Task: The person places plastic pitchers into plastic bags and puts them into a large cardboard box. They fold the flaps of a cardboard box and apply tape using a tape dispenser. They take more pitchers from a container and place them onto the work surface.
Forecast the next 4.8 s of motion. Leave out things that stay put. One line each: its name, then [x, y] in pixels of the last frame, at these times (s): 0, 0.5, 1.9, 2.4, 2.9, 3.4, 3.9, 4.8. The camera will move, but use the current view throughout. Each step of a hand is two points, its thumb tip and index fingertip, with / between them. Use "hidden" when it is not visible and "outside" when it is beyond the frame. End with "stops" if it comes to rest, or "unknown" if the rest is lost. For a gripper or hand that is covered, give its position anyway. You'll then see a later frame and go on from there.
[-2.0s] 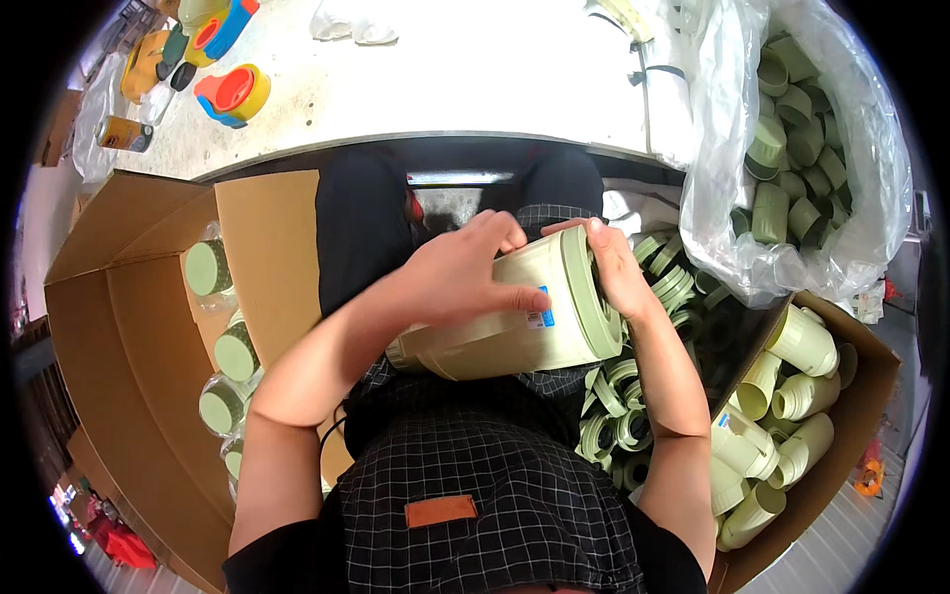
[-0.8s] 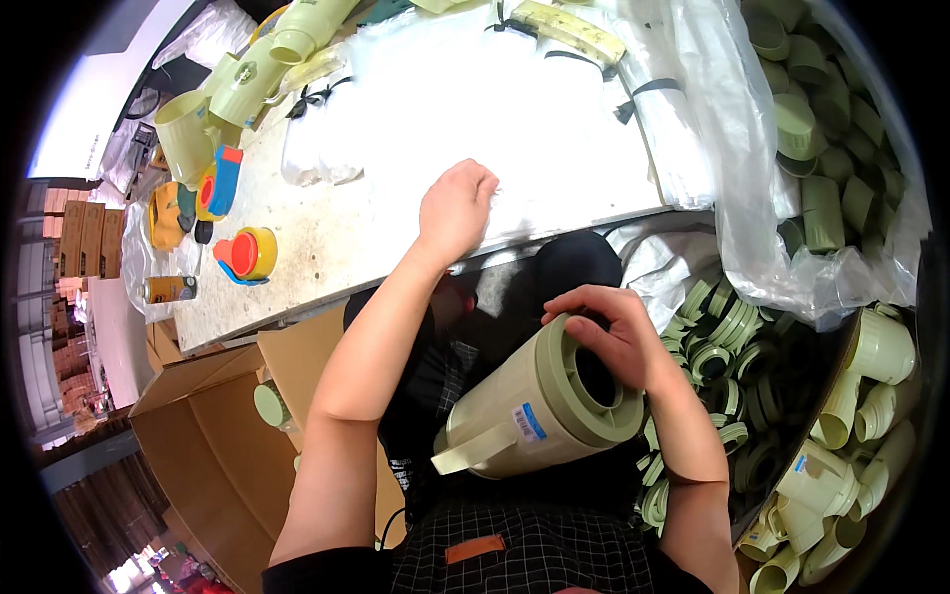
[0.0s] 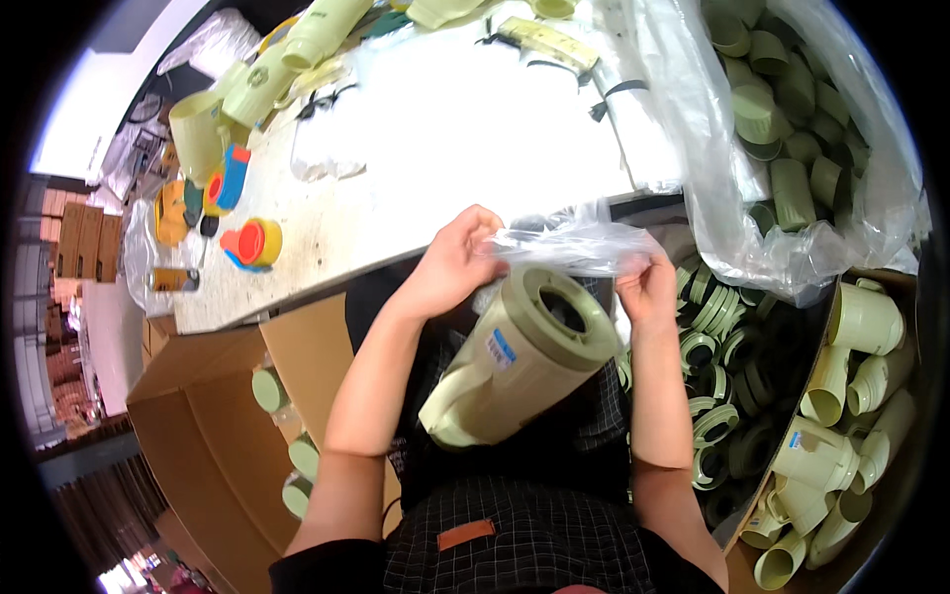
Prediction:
pale green pitcher with base and cap: [512, 361] [446, 334] hidden hidden hidden hidden hidden hidden
pale green plastic pitcher: [260, 85] hidden [240, 126] [176, 111] [400, 296] [529, 374] [503, 374] [471, 418]
clear plastic bag: [567, 245] [437, 319] hidden hidden hidden hidden hidden hidden
green cup-shaped cap: hidden hidden hidden [716, 75] [522, 243] [474, 450] [450, 452] hidden
green threaded base ring: hidden hidden hidden hidden hidden [702, 338] [635, 334] [542, 381]
left hand: [498, 250]/[490, 242] [409, 429]/[389, 405] [245, 155]/[234, 160] [149, 186]/[140, 178] [296, 326]/[307, 311] [453, 378]/[428, 313] [416, 387]/[422, 359] [447, 411]/[451, 381]
right hand: [646, 236]/[644, 241] [476, 433]/[466, 389] [396, 329]/[386, 303] [713, 103]/[724, 62] [545, 263]/[558, 174] [680, 349]/[704, 330] [662, 319]/[655, 303] [540, 455]/[532, 388]

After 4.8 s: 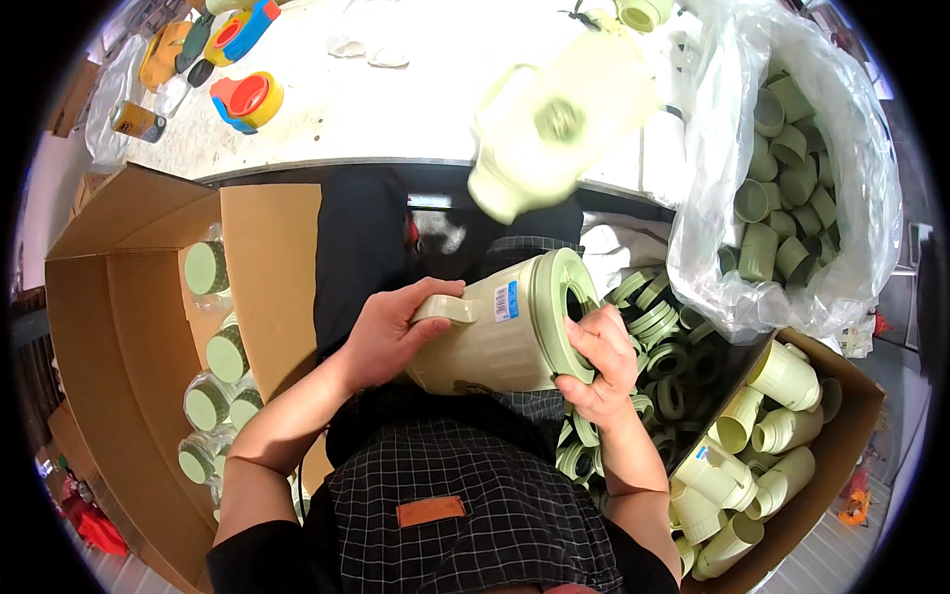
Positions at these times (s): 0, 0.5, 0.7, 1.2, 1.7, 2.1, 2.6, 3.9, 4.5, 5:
pale green plastic pitcher: [487, 330] [520, 354] [513, 349] [544, 363] [511, 310] [515, 313] [517, 287] [170, 351] hidden hidden
pale green plastic pitcher: [561, 122] [561, 122] [561, 122] [498, 180] [279, 16] stops
clear plastic bag: hidden hidden hidden hidden hidden [522, 130] [586, 172] [176, 343] hidden hidden
green cup-shaped cap: hidden hidden hidden hidden hidden [438, 326] [461, 338] [148, 375] hidden hidden
green threaded base ring: [567, 316] [597, 359] [592, 345] [603, 353] [578, 292] [572, 302] [558, 262] hidden hidden hidden
left hand: [448, 317]/[460, 289] [476, 353]/[482, 315] [477, 360]/[477, 314] [487, 367]/[484, 321] [460, 353]/[465, 307] [526, 143]/[524, 136] [571, 144]/[570, 166] [197, 391]/[211, 383] [229, 390]/[201, 395] [330, 233]/[310, 205]
right hand: [550, 384]/[562, 319] [568, 353]/[532, 282] [661, 283]/[614, 224] [575, 174]/[582, 152] [570, 244]/[544, 209] [563, 267]/[557, 222] [571, 198]/[595, 177] [307, 450]/[252, 402] [557, 26]/[590, 12] [641, 7]/[642, 7]

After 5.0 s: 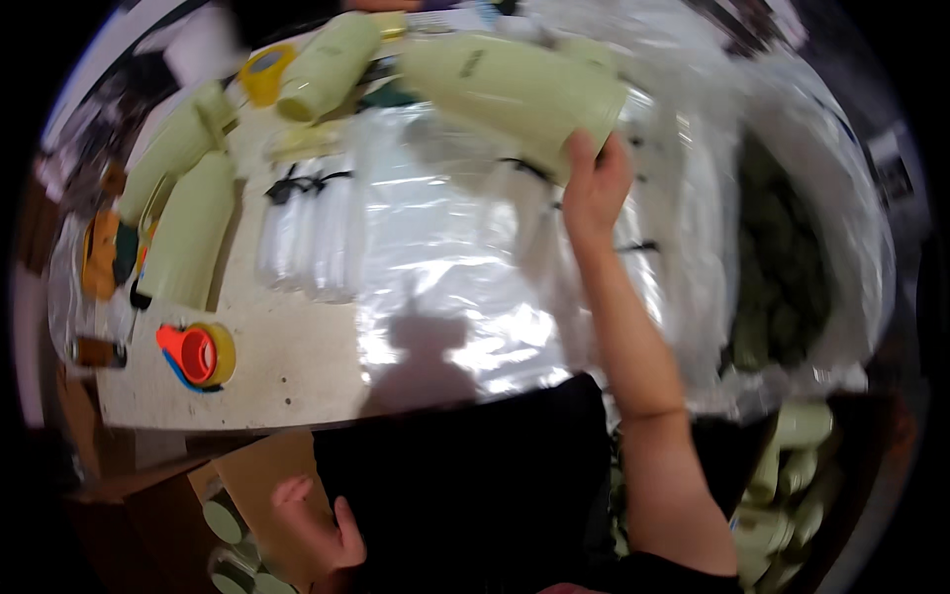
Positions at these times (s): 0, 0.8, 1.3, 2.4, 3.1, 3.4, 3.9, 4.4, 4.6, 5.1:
pale green plastic pitcher: [517, 95] [475, 530] [481, 522] [513, 506] [531, 538] [520, 558] [527, 559] [527, 550] [532, 550] [529, 522]
green cup-shaped cap: hidden hidden [561, 474] [441, 563] [443, 571] stops
green threaded base ring: hidden hidden hidden [650, 444] [626, 497] [587, 532] [583, 526] [598, 519] [596, 520] [586, 495]
left hand: [332, 500]/[303, 478] [407, 554]/[408, 529] [382, 519]/[398, 501] [475, 554]/[455, 519] [478, 566]/[483, 541] [475, 566]/[477, 540] [498, 576]/[484, 544] outside/[569, 591] [521, 382]/[515, 376] [499, 331]/[502, 344]
right hand: [586, 132]/[583, 125] [744, 268]/[740, 267] [628, 479]/[593, 446] [655, 463]/[665, 448] [649, 549]/[631, 497] outside/[582, 542] [581, 568]/[574, 519] [610, 527]/[573, 466] [607, 532]/[568, 466] [565, 443]/[554, 415]

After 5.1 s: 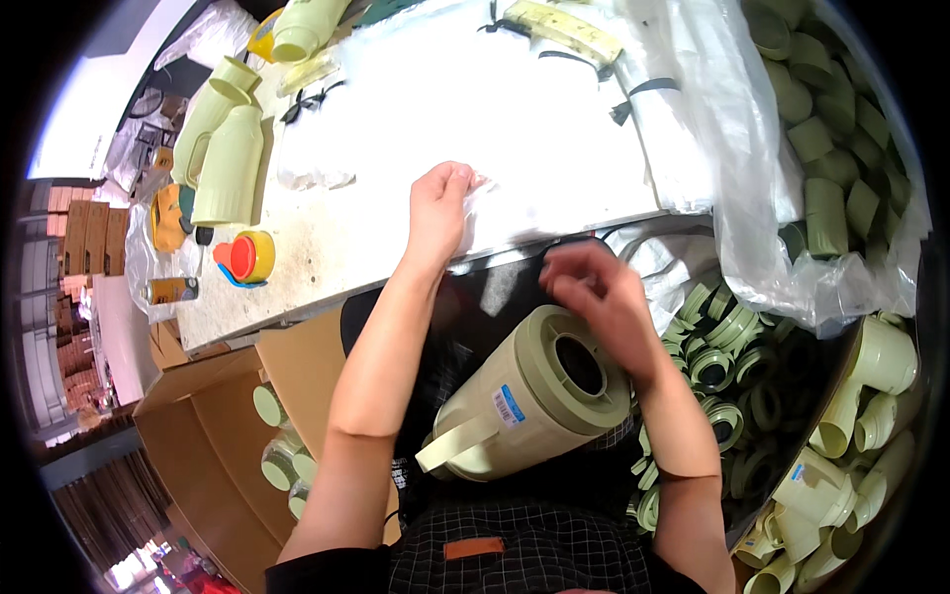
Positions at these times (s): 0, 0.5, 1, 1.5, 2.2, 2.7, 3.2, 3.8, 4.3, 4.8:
pale green plastic pitcher: [520, 401] [520, 401] [471, 363] [273, 503] hidden hidden hidden hidden hidden hidden
pale green plastic pitcher: outside outside outside outside outside [460, 144] [509, 344] [453, 385] [514, 498] [448, 452]
clear plastic bag: [482, 193] [560, 275] [460, 360] [274, 503] hidden hidden hidden hidden hidden hidden
green cup-shaped cap: [436, 457] [436, 457] [441, 475] [264, 509] hidden hidden hidden hidden hidden hidden
green cup-shaped cap: hidden hidden hidden hidden hidden hidden [814, 219] [566, 430] [508, 504] [438, 479]
green threaded base ring: [573, 368] [573, 368] [465, 307] hidden hidden hidden hidden hidden hidden hidden
left hand: [483, 183]/[493, 199] [486, 284]/[489, 287] [408, 443]/[378, 416] [288, 525]/[298, 524] [332, 432]/[304, 430] [345, 281]/[331, 246] [398, 361]/[421, 344] [330, 371]/[335, 345] [430, 593]/[412, 519] [376, 539]/[368, 470]
right hand: [548, 297]/[542, 268] [637, 251]/[642, 240] [498, 459]/[497, 408] [371, 558]/[311, 530] outside [589, 213]/[584, 133] [806, 245]/[832, 221] [593, 426]/[586, 383] [624, 458]/[620, 414] [518, 461]/[478, 390]

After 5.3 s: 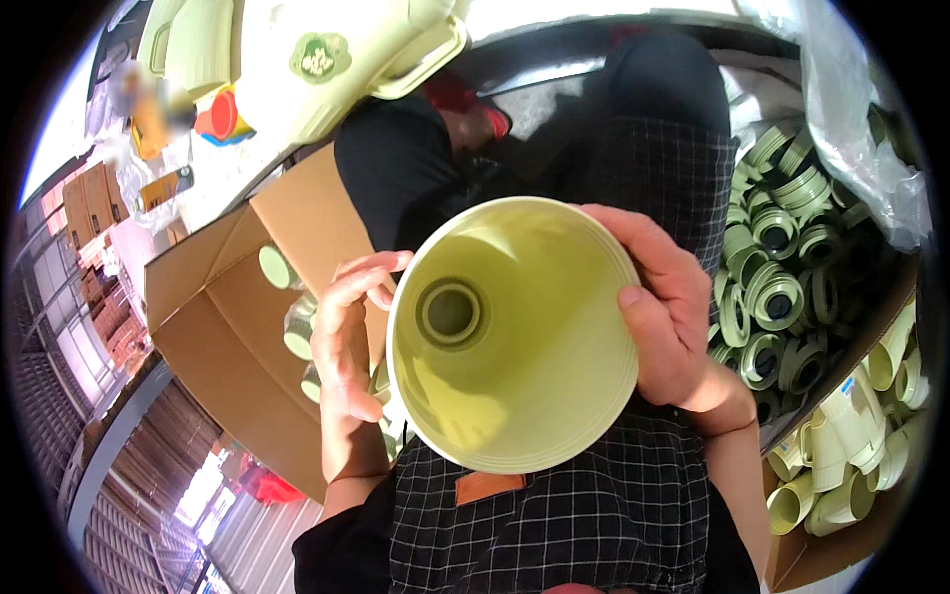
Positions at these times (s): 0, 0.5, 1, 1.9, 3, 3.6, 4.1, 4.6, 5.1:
pale green plastic pitcher: [512, 334] [513, 353] [590, 252] [535, 273] [590, 256] [553, 214] [561, 209] [560, 193] [560, 193]
pale green plastic pitcher: [338, 52] [338, 52] [338, 52] [338, 52] [338, 52] [219, 0] outside stops
clear plastic bag: hidden hidden hidden hidden hidden hidden outside outside [569, 47]
green cup-shaped cap: [450, 312] [456, 310] [466, 323] [464, 321] hidden [433, 301] [437, 301] [441, 301] [445, 301]
green threaded base ring: hidden hidden hidden [646, 215] [686, 235] [643, 155] [632, 152] [620, 134] [620, 134]
left hand: [376, 443]/[385, 264] [362, 411]/[376, 297] [481, 292]/[469, 244] [469, 257]/[483, 215] [515, 297]/[515, 257] [239, 80]/[266, 64] outside outside/[565, 6] [489, 113]/[444, 54]
right hand: [626, 279]/[576, 214] [632, 302]/[593, 238] [763, 185]/[776, 173] [636, 339]/[638, 232] [718, 234]/[647, 68] [611, 120]/[573, 57] [595, 127]/[569, 58] [618, 9]/[613, 4] [697, 144]/[695, 135]

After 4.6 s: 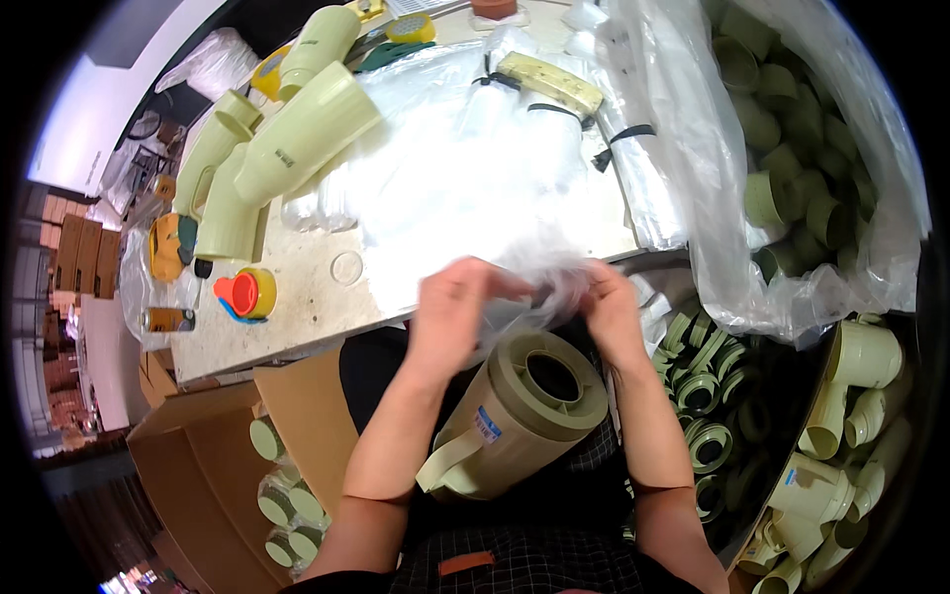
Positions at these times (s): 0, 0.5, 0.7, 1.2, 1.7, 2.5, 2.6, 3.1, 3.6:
pale green plastic pitcher: [512, 416] [512, 416] [488, 399] [244, 495] hidden hidden hidden [251, 531] [251, 531]
pale green plastic pitcher: [307, 134] [307, 134] [307, 134] [307, 134] [307, 134] [199, 199] [183, 282] [366, 467] [376, 445]
clear plastic bag: [537, 285] [518, 338] [445, 417] [237, 501] hidden hidden hidden [241, 529] [241, 529]
green cup-shaped cap: [427, 491] [430, 491] [338, 510] [230, 516] [227, 504] stops
green cup-shaped cap: hidden hidden hidden hidden hidden [727, 298] [643, 348] [512, 377] [488, 466]
green threaded base ring: [548, 383] [548, 383] [491, 349] hidden hidden hidden hidden hidden hidden
left hand: [504, 266]/[519, 293] [466, 370]/[440, 325] [427, 478]/[384, 438] [263, 530]/[273, 529] [262, 503]/[242, 499] [242, 247]/[240, 230] [221, 325]/[216, 310] [349, 476]/[352, 464] [332, 519]/[319, 490]
right hand: [553, 284]/[551, 278] [606, 370]/[606, 361] [508, 469]/[502, 439] [357, 574]/[301, 544] [534, 305]/[535, 280] [758, 281]/[744, 264] [685, 322]/[680, 301] [525, 397]/[515, 306] [559, 358]/[529, 345]

